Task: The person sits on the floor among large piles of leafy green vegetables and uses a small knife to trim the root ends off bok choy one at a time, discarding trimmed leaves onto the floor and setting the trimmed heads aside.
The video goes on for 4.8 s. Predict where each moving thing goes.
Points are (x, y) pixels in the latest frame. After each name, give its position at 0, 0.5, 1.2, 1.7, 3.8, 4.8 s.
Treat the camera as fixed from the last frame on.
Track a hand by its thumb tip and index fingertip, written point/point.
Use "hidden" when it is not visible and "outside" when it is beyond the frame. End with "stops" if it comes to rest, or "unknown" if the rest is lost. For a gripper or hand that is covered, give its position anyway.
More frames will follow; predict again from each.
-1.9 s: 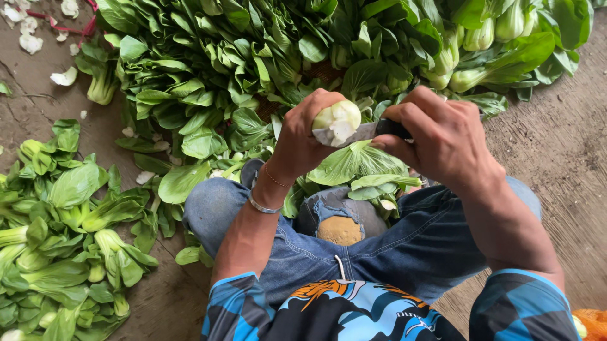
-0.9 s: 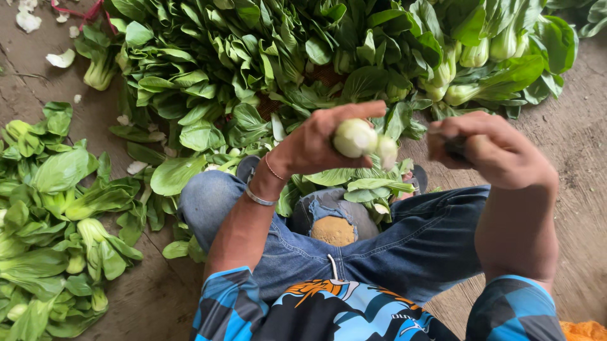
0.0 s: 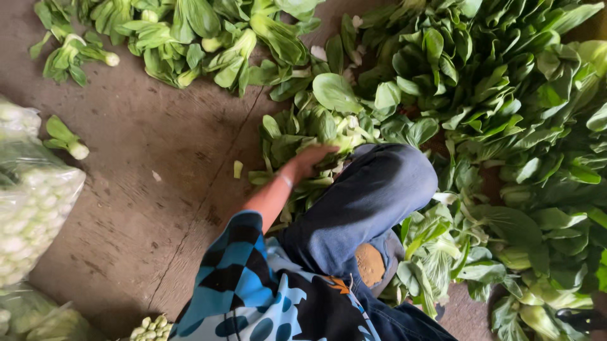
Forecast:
small knife with black handle: (574, 317) (562, 302) (603, 280) (506, 175) hidden hidden
left hand: (345, 141)/(344, 142) (219, 9)/outside (573, 63)/(565, 72) (535, 32)/(534, 40) (576, 39)/(576, 30) (243, 27)/(247, 28)
right hand: outside/(599, 269) (602, 263)/(581, 264) (586, 258)/(576, 261) (498, 168)/(501, 169) (536, 88)/(556, 87) unknown

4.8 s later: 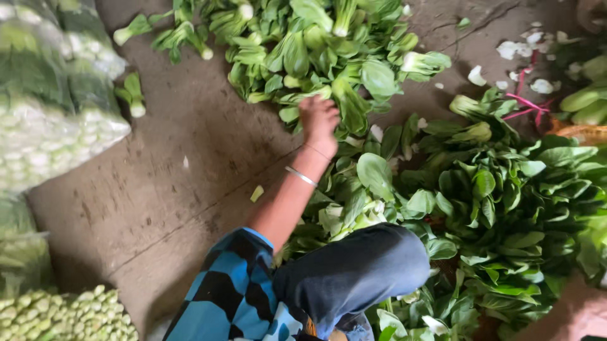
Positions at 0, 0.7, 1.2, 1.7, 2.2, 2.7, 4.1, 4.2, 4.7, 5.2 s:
small knife with black handle: hidden outside outside outside (590, 247) (573, 267) outside outside outside outside
left hand: (331, 100)/(334, 101) outside outside outside outside outside outside outside outside outside

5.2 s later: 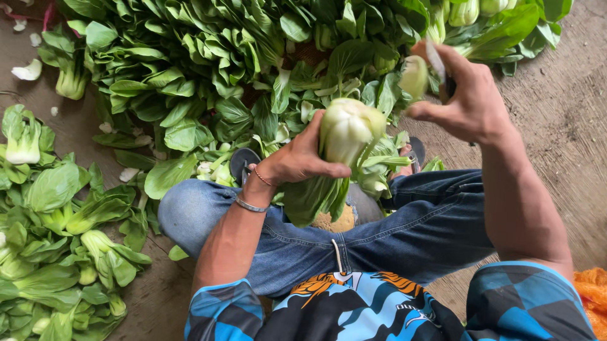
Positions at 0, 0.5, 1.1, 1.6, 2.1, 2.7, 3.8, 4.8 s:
small knife with black handle: (438, 68) (418, 115) (363, 108) (443, 76) (357, 115) (355, 119) (403, 94) (337, 137)
large bok choy head: (347, 137) (344, 159) (331, 126) (321, 152) (326, 140) (315, 111) (311, 108) (326, 120)
left hand: (347, 175)/(346, 111) (327, 192)/(354, 148) (338, 149)/(342, 118) (315, 184)/(332, 126) (323, 158)/(337, 121) (339, 138)/(305, 92) (335, 131)/(299, 92) (350, 144)/(311, 101)
right hand: (400, 121)/(410, 55) (407, 148)/(391, 124) (341, 140)/(354, 82) (411, 121)/(383, 84) (343, 147)/(355, 125) (348, 140)/(369, 99) (410, 115)/(410, 88) (357, 151)/(368, 127)

